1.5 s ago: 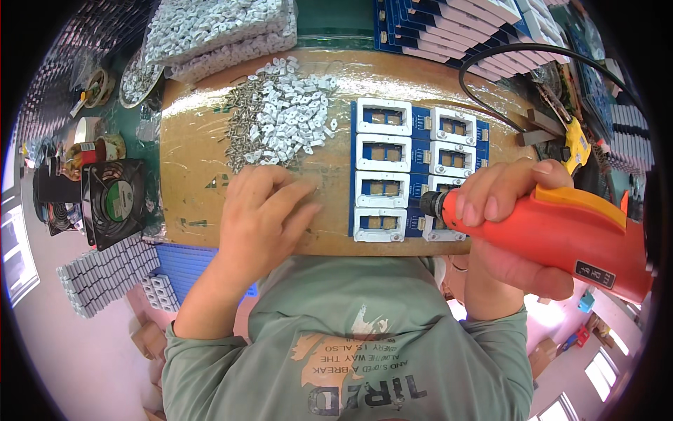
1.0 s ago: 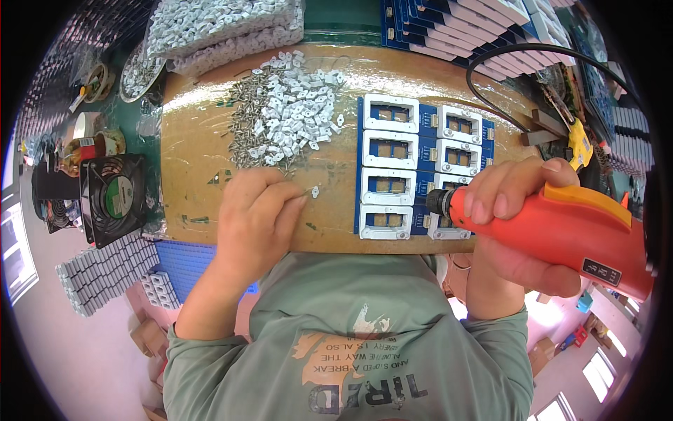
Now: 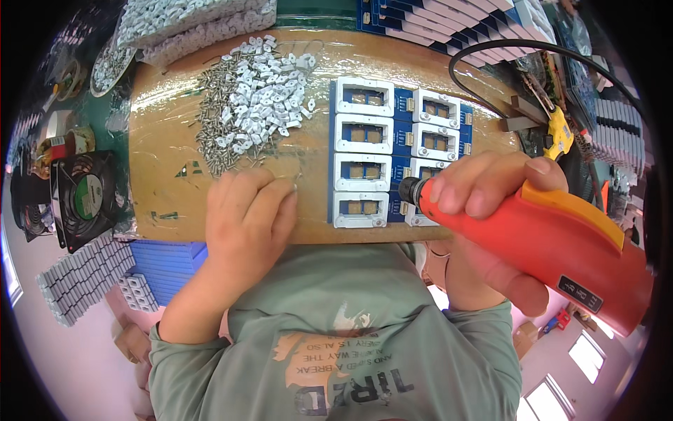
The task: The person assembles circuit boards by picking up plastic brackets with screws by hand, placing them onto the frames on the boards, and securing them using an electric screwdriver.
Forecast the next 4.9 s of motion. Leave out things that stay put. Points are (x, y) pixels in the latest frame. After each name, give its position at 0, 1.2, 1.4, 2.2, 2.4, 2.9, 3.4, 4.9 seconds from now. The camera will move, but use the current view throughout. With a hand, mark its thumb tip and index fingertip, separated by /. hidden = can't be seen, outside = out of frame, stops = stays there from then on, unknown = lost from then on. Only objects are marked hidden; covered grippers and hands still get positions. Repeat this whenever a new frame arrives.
red electric screwdriver: (531, 232) (450, 370) (445, 369) (539, 243) (545, 232) (541, 226) hidden (536, 236)
left hand: (289, 200)/(290, 187) (346, 225)/(344, 219) (345, 226)/(345, 219) (291, 192)/(291, 181) (293, 143)/(292, 120) (282, 195)/(294, 168) (297, 199)/(303, 174) (284, 197)/(293, 189)
right hand: (517, 339)/(536, 161) outside/(404, 343) outside/(394, 332) (538, 337)/(552, 166) (546, 320)/(537, 144) (550, 322)/(545, 138) unknown

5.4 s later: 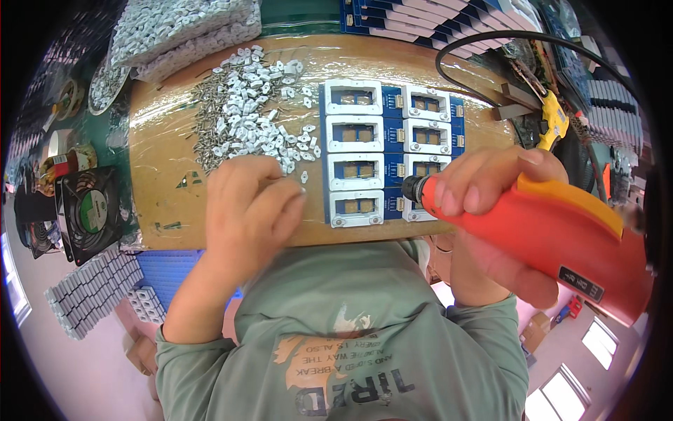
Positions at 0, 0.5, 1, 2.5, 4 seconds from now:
red electric screwdriver: (531, 226) (528, 266) (525, 266) (540, 208) (537, 207)
left hand: (290, 197)/(288, 187) (354, 201)/(356, 191) (360, 202)/(358, 192) (269, 176)/(268, 163) (268, 194)/(266, 185)
right hand: (541, 330)/(540, 139) (529, 407)/(551, 143) (520, 386)/(547, 199) (556, 307)/(535, 122) (557, 306)/(539, 119)

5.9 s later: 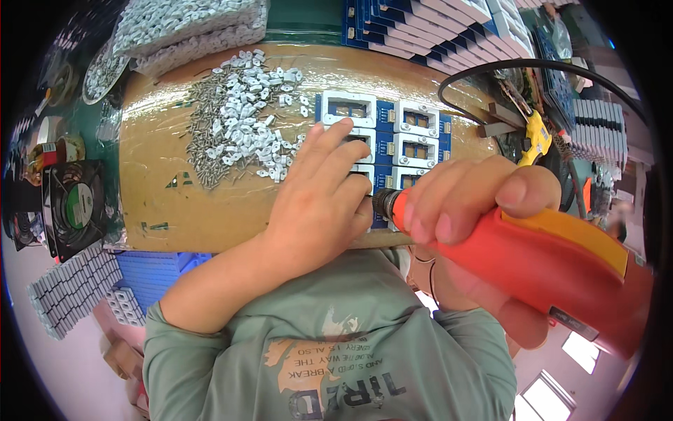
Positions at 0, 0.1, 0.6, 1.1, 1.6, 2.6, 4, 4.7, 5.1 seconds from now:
red electric screwdriver: (520, 256) (521, 252) (509, 263) (523, 213) (516, 199) (513, 195) (498, 247) (478, 279) (467, 277)
left hand: (354, 198)/(355, 190) (357, 200)/(357, 191) (361, 201)/(358, 191) (279, 182)/(273, 176) (245, 180)/(241, 174) (246, 177)/(245, 175) (318, 193)/(319, 189) (326, 199)/(322, 187) (323, 200)/(320, 187)
right hand: (529, 363)/(523, 147) (507, 361)/(509, 183) (485, 365)/(478, 204) (556, 313)/(543, 138) (557, 288)/(523, 123) (553, 284)/(519, 116) (515, 367)/(518, 144) (443, 409)/(410, 204) (404, 401)/(366, 192)

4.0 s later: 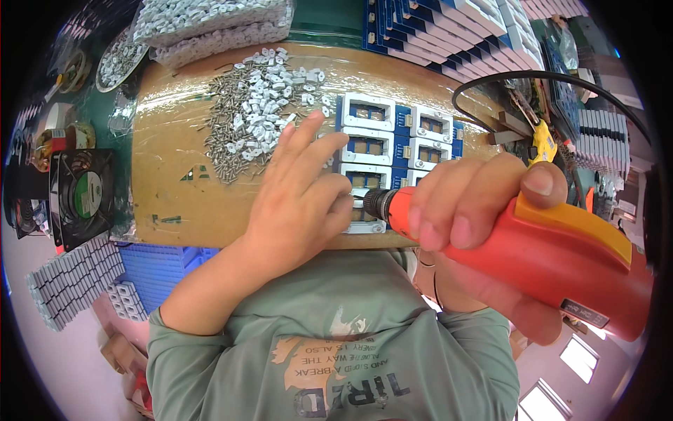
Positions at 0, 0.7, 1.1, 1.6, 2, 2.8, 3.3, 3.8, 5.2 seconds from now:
red electric screwdriver: (517, 244) (506, 269) (496, 268) (533, 210) (527, 204) hidden hidden (527, 204) (526, 208)
left hand: (336, 193)/(338, 188) (343, 198)/(341, 186) (341, 200)/(339, 186) (286, 185)/(280, 176) (287, 195)/(291, 182) (293, 201)/(295, 191) (254, 177)/(251, 169) (256, 178)/(255, 168) (286, 197)/(286, 196)
right hand: (528, 359)/(539, 154) (466, 398)/(451, 201) (429, 393)/(408, 189) (554, 304)/(547, 137) (545, 299)/(528, 133) unknown

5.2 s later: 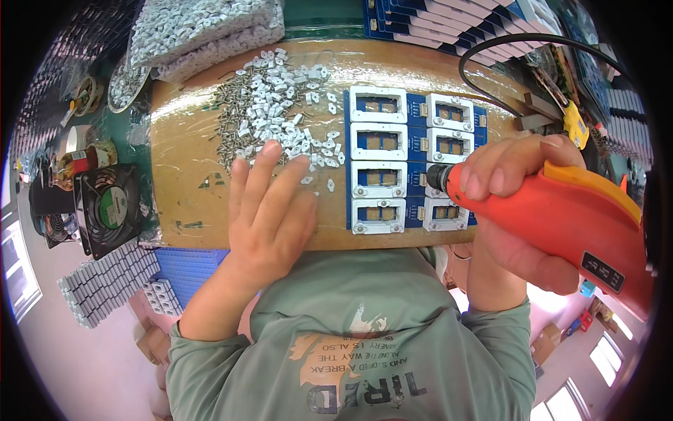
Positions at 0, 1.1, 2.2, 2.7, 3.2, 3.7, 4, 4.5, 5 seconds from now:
red electric screwdriver: (549, 210) (553, 222) (557, 221) (543, 217) (556, 186) (555, 187) (552, 184) stops
left hand: (302, 198)/(302, 197) (302, 211)/(298, 205) (381, 171)/(382, 157) (383, 173)/(383, 155) (306, 172)/(303, 163) (300, 182)/(296, 170) (303, 181)/(300, 172) (272, 192)/(267, 180) (283, 189)/(281, 179)
right hand: (557, 322)/(549, 121) (549, 301)/(562, 138) (544, 367)/(539, 113) (530, 360)/(475, 92) (577, 290)/(543, 98) (576, 289)/(537, 99) (583, 276)/(529, 93) (577, 297)/(539, 97) (584, 292)/(540, 90)

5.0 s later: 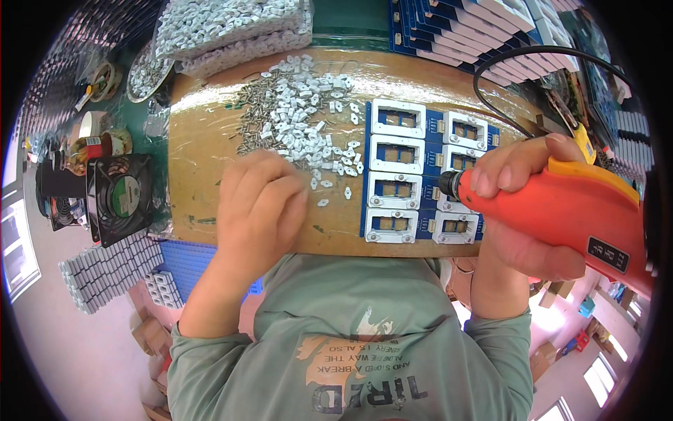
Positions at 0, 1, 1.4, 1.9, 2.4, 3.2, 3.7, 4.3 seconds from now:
red electric screwdriver: (554, 205) (554, 209) (552, 211) (579, 224) (574, 192) (574, 183) (564, 209) (551, 174)
left hand: (300, 193)/(300, 183) (313, 211)/(315, 201) (314, 209)/(316, 199) (387, 198)/(389, 190) (411, 179)/(409, 169) (412, 178)/(409, 168) (417, 221)/(426, 205) (301, 329)/(308, 330)
right hand: (581, 307)/(553, 118) (577, 310)/(550, 118) (568, 308)/(547, 115) (589, 356)/(605, 130) (588, 337)/(573, 88) (585, 295)/(518, 85) (600, 324)/(584, 95) (605, 279)/(552, 79)

